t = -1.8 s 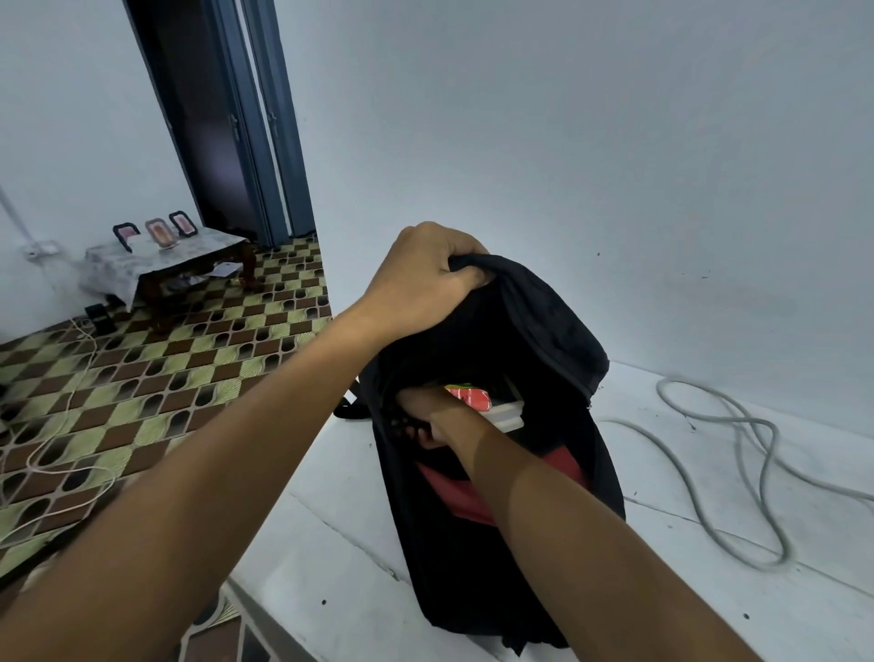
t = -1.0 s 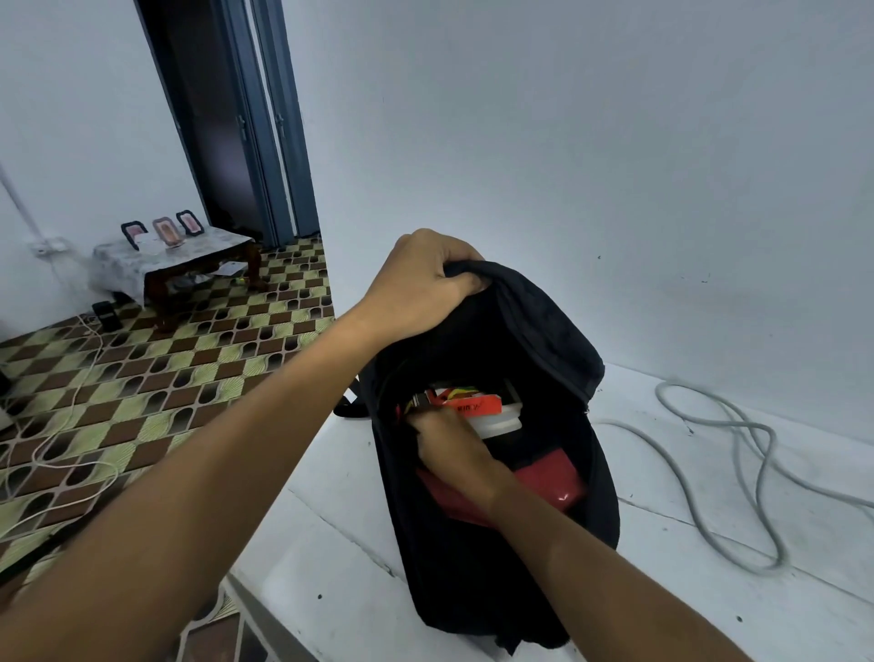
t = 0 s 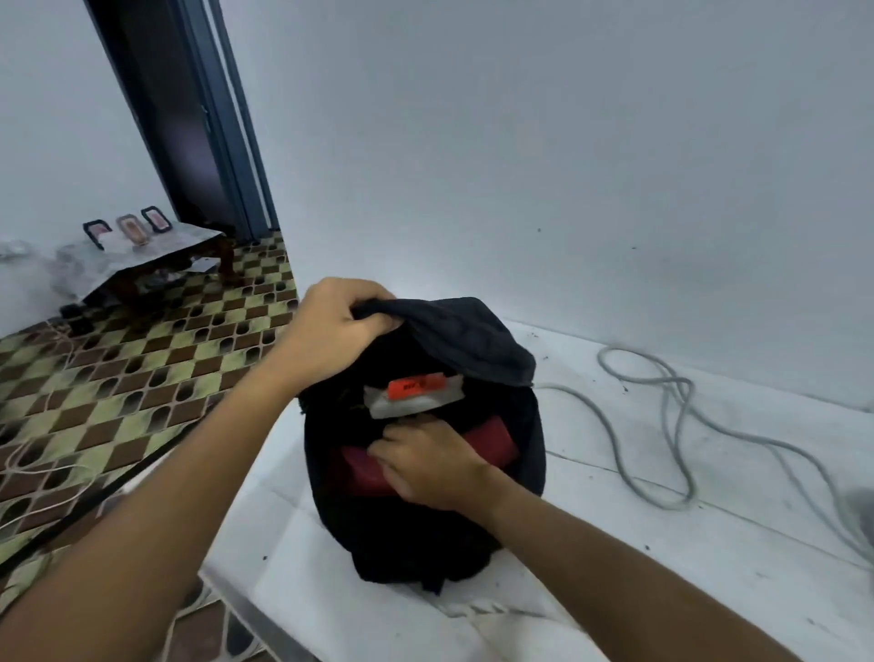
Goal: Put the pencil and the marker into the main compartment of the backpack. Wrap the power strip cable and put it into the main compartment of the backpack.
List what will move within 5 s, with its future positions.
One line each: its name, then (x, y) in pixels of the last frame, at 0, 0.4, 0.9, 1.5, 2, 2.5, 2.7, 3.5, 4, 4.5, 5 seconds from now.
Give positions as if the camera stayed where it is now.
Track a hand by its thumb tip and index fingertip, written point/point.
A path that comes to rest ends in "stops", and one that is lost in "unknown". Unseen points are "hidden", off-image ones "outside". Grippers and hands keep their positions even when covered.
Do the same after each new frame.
black backpack: (421, 440) (553, 485) (555, 451) (510, 370) (507, 407) (539, 469) stops
white power strip with cable: hidden outside outside outside outside outside outside outside outside (777, 383) (724, 454)
left hand: (399, 319)/(408, 319) (429, 517)/(447, 458) (581, 469)/(557, 385) (476, 361)/(501, 335) (484, 397)/(508, 366) (783, 511)/(767, 486) outside outside outside (793, 374)/(799, 367) (758, 443)/(744, 440)
right hand: (393, 475)/(394, 470) (601, 553)/(598, 561) (739, 506)/(721, 500) (592, 408)/(578, 398) (654, 443)/(634, 429) outside/(851, 481) outside outside outside outside (872, 551)/(862, 427)

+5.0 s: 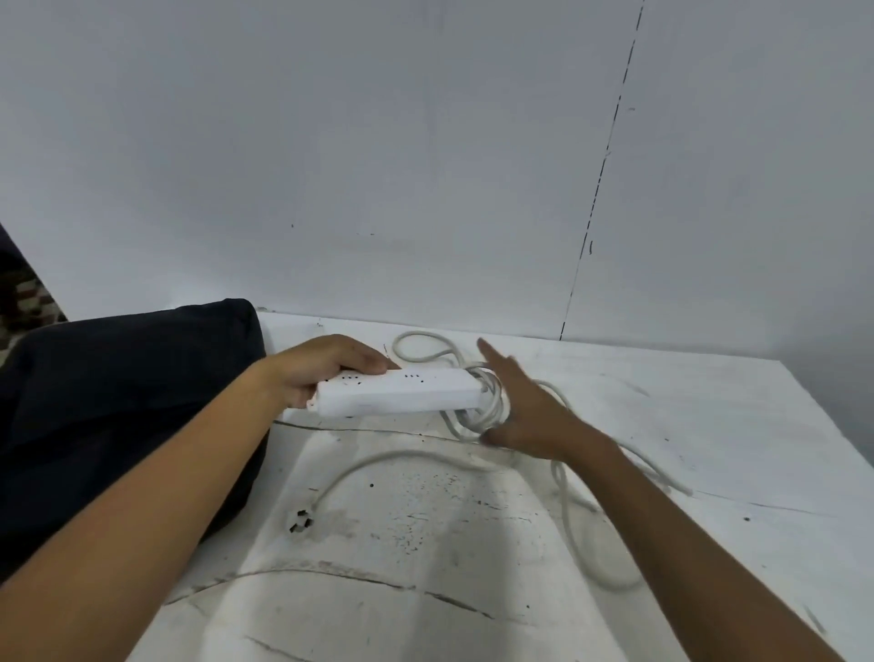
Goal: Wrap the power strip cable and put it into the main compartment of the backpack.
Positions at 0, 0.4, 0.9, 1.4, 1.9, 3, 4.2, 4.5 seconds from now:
white power strip with cable: (399, 392) (299, 418) (325, 405) (344, 466) (351, 473) (266, 488) (425, 446) (462, 381)
left hand: (387, 376)/(397, 377) (281, 398)/(311, 404) (299, 399)/(327, 391) (326, 456)/(355, 445) (422, 367)/(416, 395) (329, 324)/(348, 386) (431, 346)/(435, 352) (460, 437)/(459, 348)
right hand: (476, 437)/(475, 349) (542, 359)/(543, 368) (466, 415)/(447, 359) (443, 380)/(442, 390) (440, 358)/(440, 367) (599, 361)/(604, 365) (432, 430)/(435, 401) (456, 376)/(474, 379)

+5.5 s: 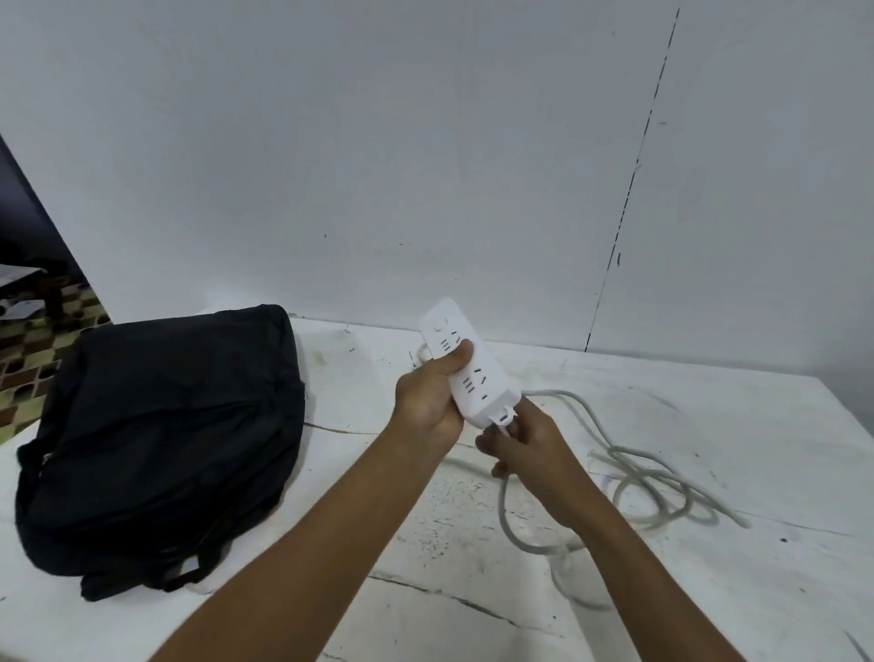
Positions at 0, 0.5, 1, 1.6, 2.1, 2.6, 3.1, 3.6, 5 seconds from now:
white power strip with cable: (468, 363) (511, 370) (444, 362) (515, 479) (503, 358) (451, 398) (509, 458) (514, 364) (494, 372)
left hand: (478, 347)/(471, 346) (440, 332)/(422, 360) (429, 354)/(420, 357) (460, 416)/(475, 432) (443, 317)/(444, 302) (421, 345)/(428, 352) (454, 376)/(474, 394) (409, 328)/(409, 319) (411, 341)/(442, 324)
right hand: (480, 435)/(473, 413) (568, 381)/(534, 383) (514, 480)/(517, 485) (516, 367)/(517, 376) (431, 397)/(433, 433) (456, 440)/(459, 441) (438, 372)/(473, 366) (452, 379)/(444, 377) (442, 375)/(459, 390)

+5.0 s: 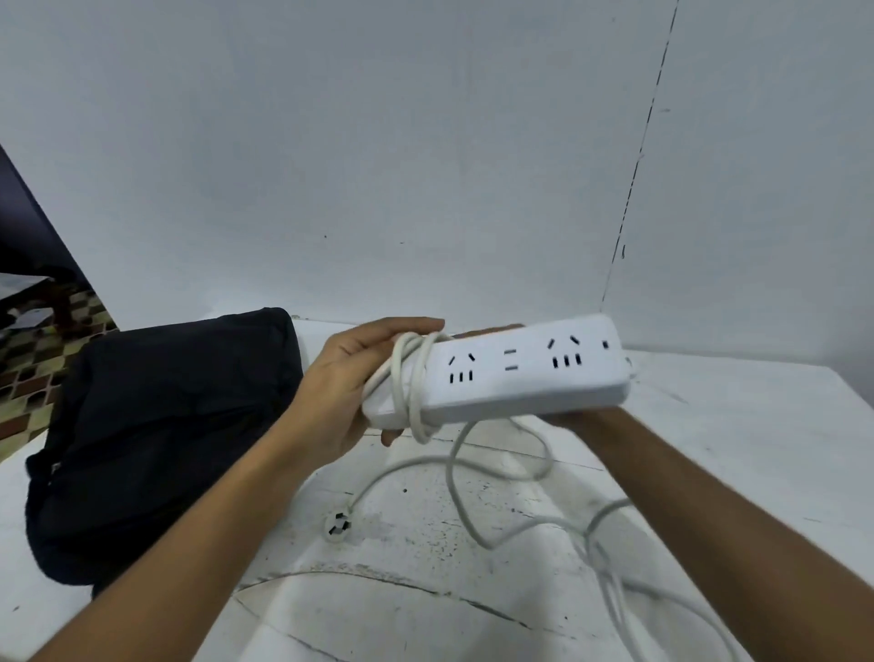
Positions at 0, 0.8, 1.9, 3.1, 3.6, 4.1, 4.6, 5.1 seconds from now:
white power strip with cable: (497, 373) (439, 395) (460, 337) (440, 345) (455, 399) (471, 440) (438, 430) (521, 456)
left hand: (412, 343)/(443, 324) (395, 348)/(416, 343) (395, 311)/(412, 286) (375, 322)/(399, 327) (427, 381)/(411, 387) (423, 428)/(429, 410) (411, 424)/(411, 403) (447, 436)/(471, 352)
right hand: (445, 376)/(463, 390) (456, 445)/(478, 475) (432, 455)/(417, 425) (445, 476)/(463, 478) (416, 488)/(419, 499) (409, 516)/(415, 527) (468, 519)/(471, 533) (469, 370)/(486, 361)

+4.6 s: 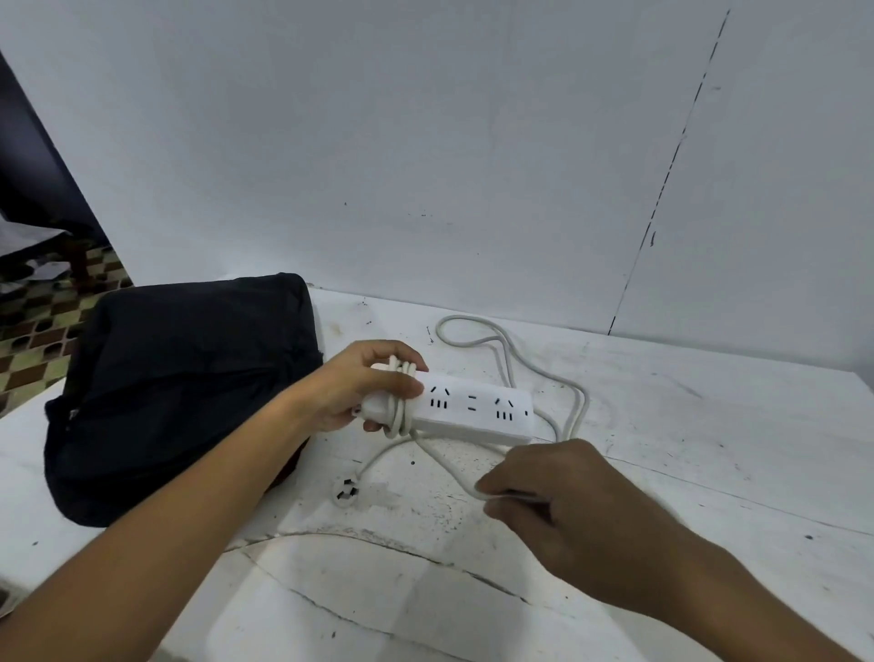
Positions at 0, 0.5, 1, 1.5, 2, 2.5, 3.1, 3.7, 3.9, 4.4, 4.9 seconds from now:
white power strip with cable: (453, 405) (543, 435) (492, 332) (386, 195) (348, 249) (397, 266) (535, 278) (479, 280) (495, 319) (622, 378) (578, 305)
left hand: (426, 397)/(427, 376) (469, 409)/(498, 326) (442, 311)/(455, 301) (329, 192)/(329, 197) (311, 242)/(306, 245) (365, 255)/(367, 261) (486, 268)/(500, 268) (439, 261)/(448, 264) (466, 298)/(471, 293) (574, 339)/(589, 285) (554, 270)/(551, 286)
right hand: (484, 493)/(484, 507) (494, 344)/(512, 337) (444, 441)/(444, 431) (538, 471)/(527, 466) (736, 460)/(734, 479) (693, 489)/(727, 512) (519, 352)/(553, 308) (543, 388)/(539, 399) (534, 402)/(558, 430) (604, 286)/(631, 293) (522, 347)/(515, 353)

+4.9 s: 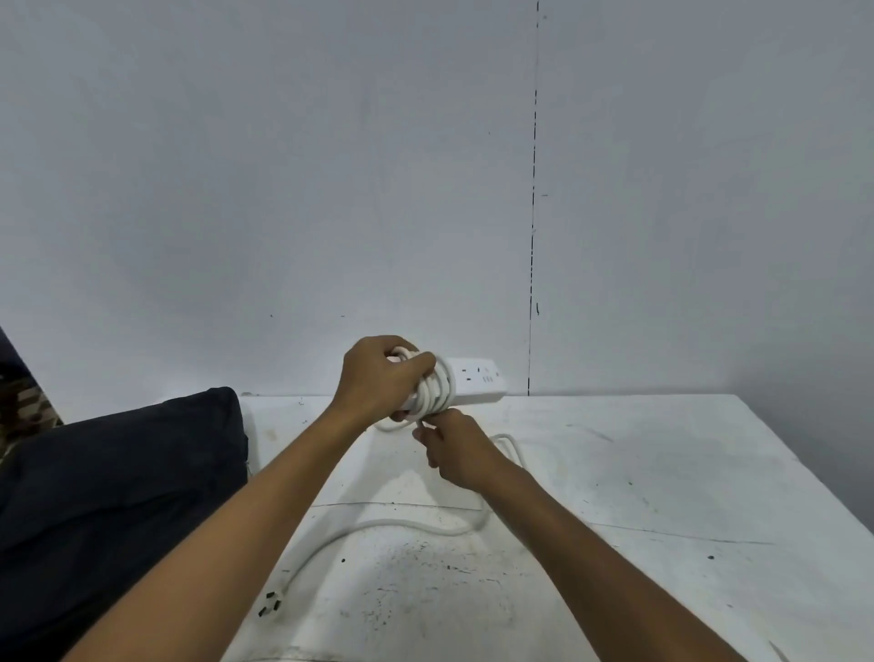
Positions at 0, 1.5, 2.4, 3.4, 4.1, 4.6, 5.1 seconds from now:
white power strip with cable: (448, 382) (390, 378) (462, 455) (374, 368) (370, 423) (440, 475) (405, 390)
left hand: (422, 356)/(423, 369) (381, 415)/(368, 369) (425, 505)/(419, 355) (359, 381)/(376, 406) (359, 450)/(352, 405) (421, 543)/(385, 386) (386, 454)/(365, 376)
right hand: (417, 425)/(412, 431) (421, 481)/(423, 489) (422, 293)/(431, 290) (426, 424)/(439, 443) (426, 487)/(407, 490) (384, 376)/(393, 368) (411, 417)/(426, 417)

